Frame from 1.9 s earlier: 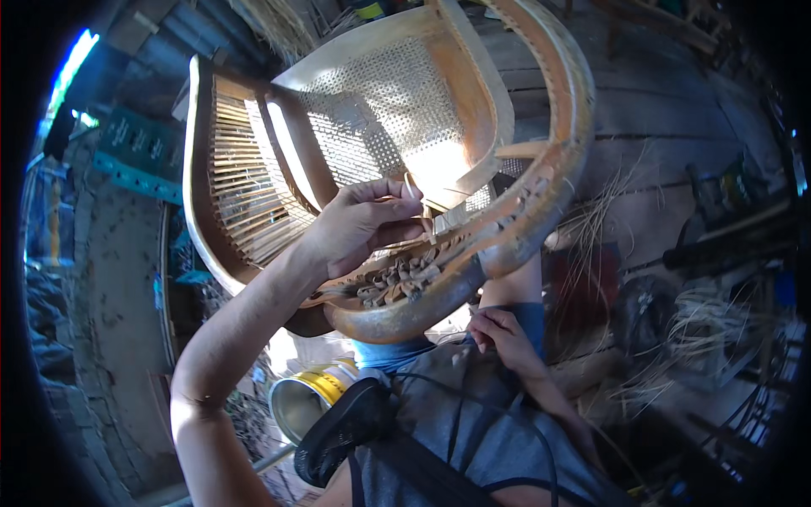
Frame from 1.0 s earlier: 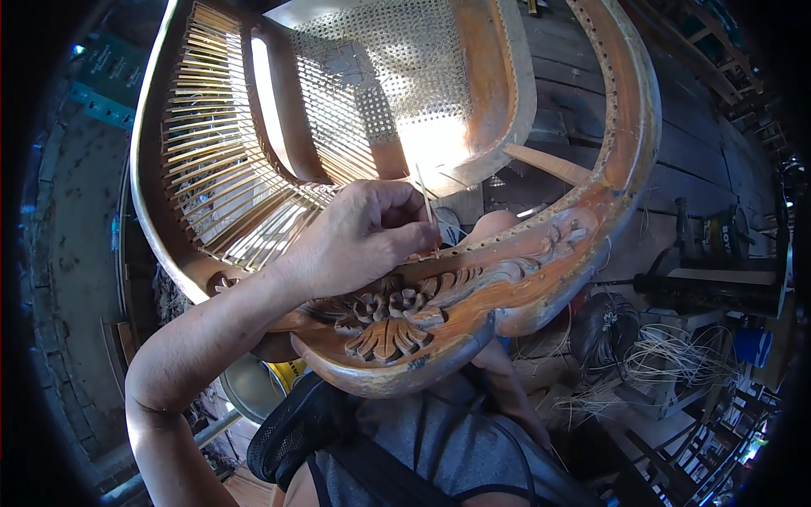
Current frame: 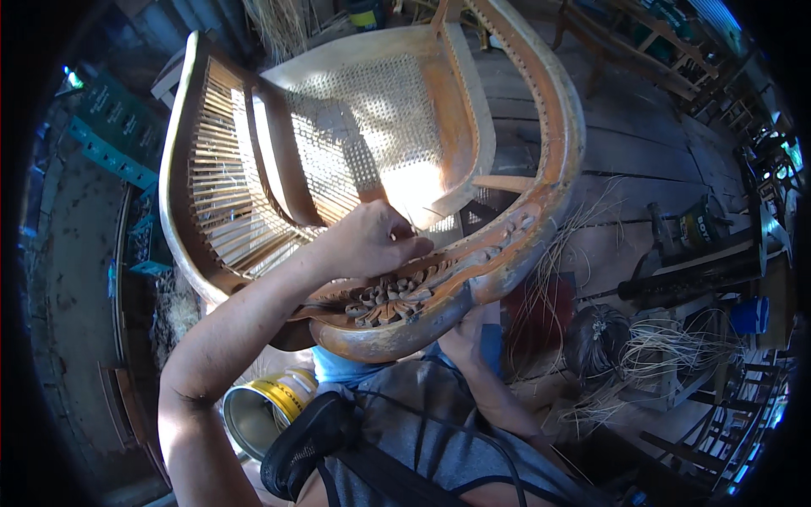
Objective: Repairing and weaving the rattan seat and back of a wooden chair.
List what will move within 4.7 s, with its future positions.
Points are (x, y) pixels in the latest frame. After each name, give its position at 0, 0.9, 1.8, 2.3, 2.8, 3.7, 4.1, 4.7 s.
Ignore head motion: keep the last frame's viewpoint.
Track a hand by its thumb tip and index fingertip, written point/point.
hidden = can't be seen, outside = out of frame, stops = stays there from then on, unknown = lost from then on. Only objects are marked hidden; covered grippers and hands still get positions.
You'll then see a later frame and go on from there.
wooden chair with rattan seat and back: (370, 184) (336, 105) (338, 88) stops
thin rattan strand: (416, 233) (370, 134) (378, 139) (379, 135) (383, 136) (380, 131) (375, 127) (381, 125)
left hand: (421, 249)/(404, 253) (346, 21)/(325, 9) (356, 113)/(357, 108) (360, 81)/(355, 80) (358, 83)/(352, 85) (346, 70)/(339, 62) (350, 72)/(340, 66) (343, 68)/(333, 65)
right hand: (434, 301)/(432, 290) (373, 128)/(377, 136) (363, 96)/(364, 97) (380, 66)/(383, 63) (378, 67)/(382, 65) (357, 61)/(364, 57) (360, 55)/(367, 52) (356, 46)/(365, 43)

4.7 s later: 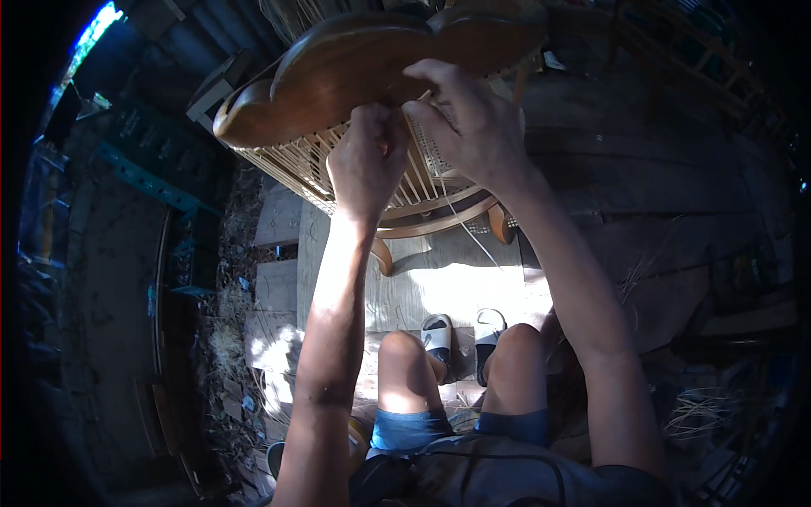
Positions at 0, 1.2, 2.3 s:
thin rattan strand: (450, 203) (439, 196) (447, 219)
left hand: (398, 120)/(384, 116) (398, 118)/(399, 110) (401, 106)/(393, 101)
right hand: (418, 99)/(430, 93) (461, 243)/(461, 241) (470, 276)/(471, 279)

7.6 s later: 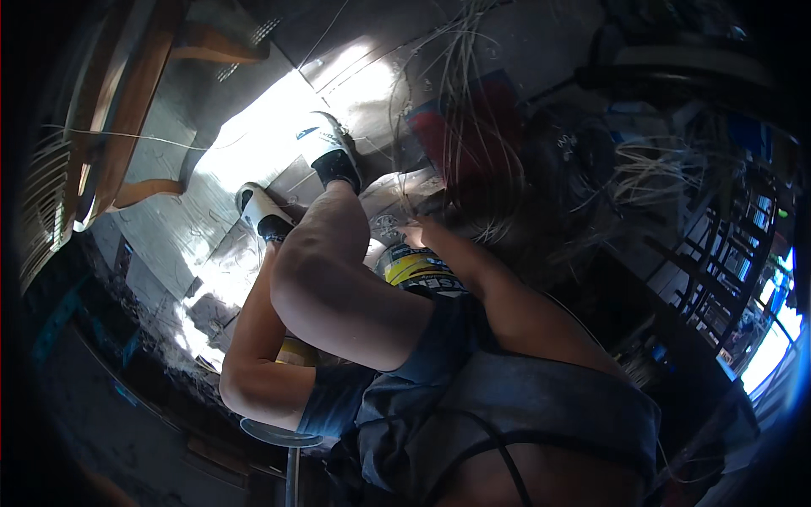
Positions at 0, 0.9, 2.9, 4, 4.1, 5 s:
wooden chair with rattan seat and back: (89, 127) (89, 127) (89, 127) (89, 127) (89, 127) (83, 91)
long thin rattan strand: hidden hidden (697, 248) outside hidden (76, 226)
right hand: (404, 238)/(398, 228) (469, 158)/(456, 155) unknown

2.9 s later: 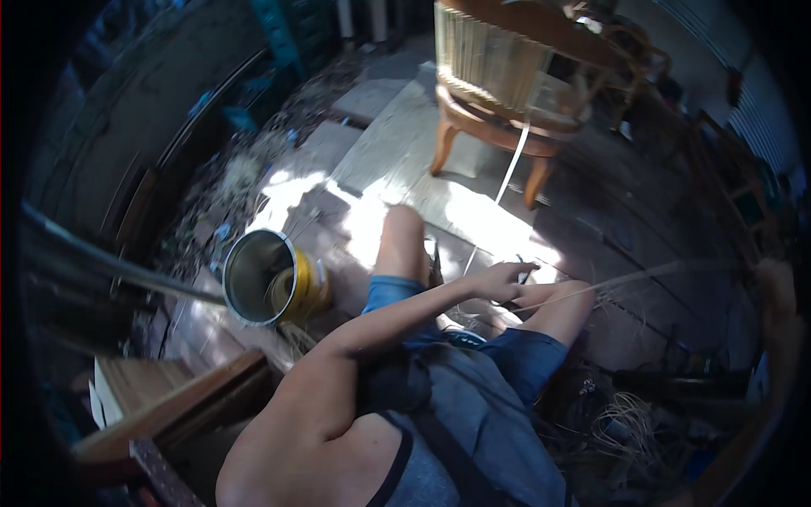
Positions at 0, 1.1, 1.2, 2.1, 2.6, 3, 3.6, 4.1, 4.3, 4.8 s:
wooden chair with rattan seat and back: (513, 89) (513, 89) (513, 89) (521, 53) (507, 51) (503, 54) (523, 40) (534, 65) (539, 67) (545, 75)
long thin rattan strand: (634, 276) (547, 168) (552, 155) (518, 147) (520, 133) (520, 138) (515, 168) (479, 195) stops
left hand: (509, 299)/(522, 268) (521, 189)/(529, 175) (511, 188)/(519, 183) outside (536, 9)/(521, 3) (525, 7)/(510, 1) (533, 15)/(508, 19) (536, 57)/(502, 65) (534, 65)/(499, 73) (532, 73)/(497, 81)

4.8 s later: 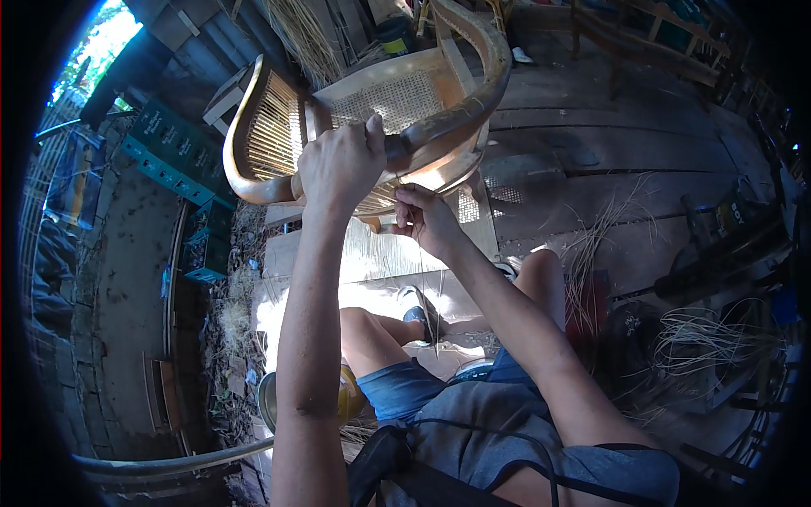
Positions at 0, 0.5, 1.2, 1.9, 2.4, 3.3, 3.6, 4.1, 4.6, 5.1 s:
wooden chair with rattan seat and back: (374, 133) (376, 138) (382, 140) (389, 151) (385, 164) (394, 143) (395, 133) (392, 135) (394, 133) (382, 133)
long thin rattan strand: (419, 260) (425, 267) (421, 279) (436, 310) (437, 301) (437, 280) (414, 254) (416, 261) (418, 258) (425, 262)
left hand: (377, 120)/(358, 148) (382, 131)/(362, 158) (383, 135)/(362, 163) (358, 210)/(358, 198) (428, 292)/(408, 261) (360, 120)/(348, 134) (358, 100)/(347, 112) (360, 105)/(345, 121) (359, 107)/(343, 127) (357, 113)/(344, 124)
right hand: (403, 193)/(397, 199) (410, 196)/(407, 203) (406, 196)/(407, 206) (429, 251)/(420, 254) (443, 300)/(436, 293) (404, 199)/(405, 203) (399, 180)/(400, 184) (398, 183)/(399, 188) (395, 170)/(397, 181) (397, 178)/(403, 179)

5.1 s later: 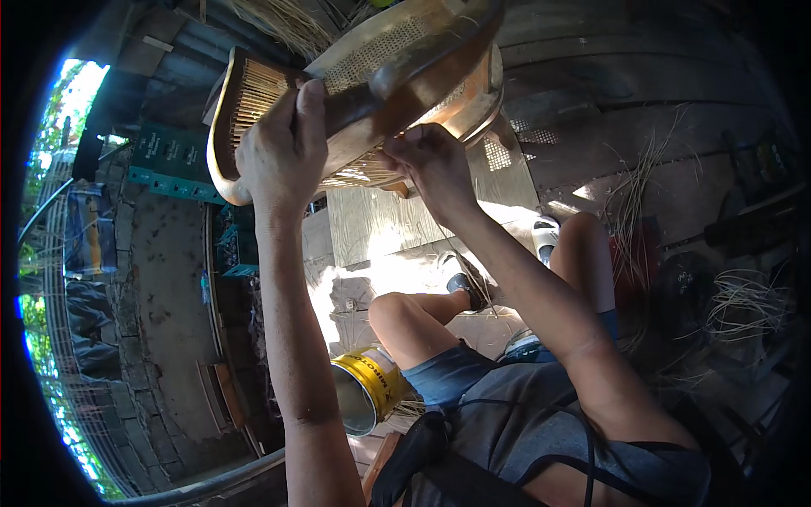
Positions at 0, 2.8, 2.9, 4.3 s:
wooden chair with rattan seat and back: (359, 101) (360, 147) stops
long thin rattan strand: (450, 243) (379, 114) (383, 109) (457, 207)
left hand: (315, 87)/(309, 103) (311, 88)/(328, 84) (339, 96)/(351, 93) (471, 275)/(468, 273)
right hand: (397, 148)/(405, 148) (310, 82)/(341, 84) (287, 47)/(319, 52) (425, 176)/(432, 184)

